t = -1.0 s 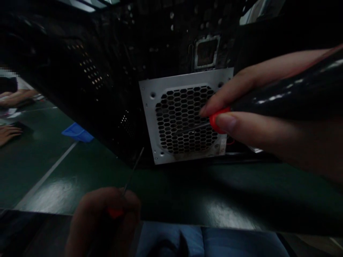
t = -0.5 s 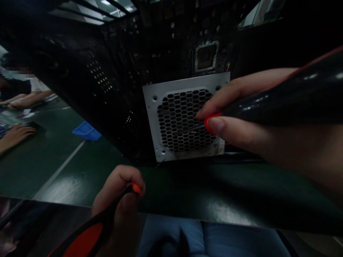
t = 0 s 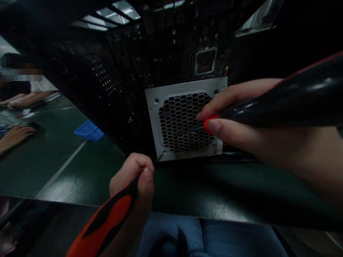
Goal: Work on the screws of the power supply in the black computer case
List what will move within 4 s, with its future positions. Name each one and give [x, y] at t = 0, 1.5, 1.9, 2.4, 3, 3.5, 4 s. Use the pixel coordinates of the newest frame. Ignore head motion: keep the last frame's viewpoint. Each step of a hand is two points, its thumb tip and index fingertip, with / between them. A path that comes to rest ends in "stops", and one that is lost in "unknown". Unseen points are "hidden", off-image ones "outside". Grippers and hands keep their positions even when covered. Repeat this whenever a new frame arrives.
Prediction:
orange and black screwdriver: hidden [140, 221] [141, 201] [120, 207] [150, 221] [168, 232] [172, 234]
red and black electric screwdriver: [284, 104] [220, 61] [188, 48] [197, 48] [222, 58] [185, 53] [202, 73]
right hand: [205, 118]/[201, 116] [161, 129]/[175, 132] [161, 131]/[173, 130] [167, 127]/[182, 126] [159, 127]/[178, 127] [155, 123]/[177, 124] [147, 129]/[154, 125]

